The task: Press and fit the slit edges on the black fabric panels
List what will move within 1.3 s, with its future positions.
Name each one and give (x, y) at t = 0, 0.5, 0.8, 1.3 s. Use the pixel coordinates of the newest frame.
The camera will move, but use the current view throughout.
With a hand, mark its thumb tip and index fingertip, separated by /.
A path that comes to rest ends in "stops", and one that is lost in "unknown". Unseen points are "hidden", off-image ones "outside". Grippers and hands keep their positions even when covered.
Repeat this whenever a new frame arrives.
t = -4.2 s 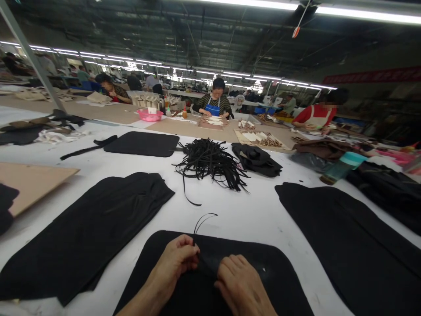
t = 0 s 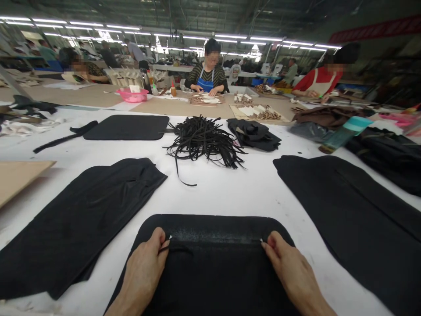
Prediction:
left hand: (162, 242)/(162, 248) (190, 271)/(213, 257) (196, 270)/(216, 253) (164, 271)/(186, 253)
right hand: (266, 242)/(272, 253) (239, 261)/(223, 246) (226, 260)/(213, 242) (265, 269)/(242, 249)

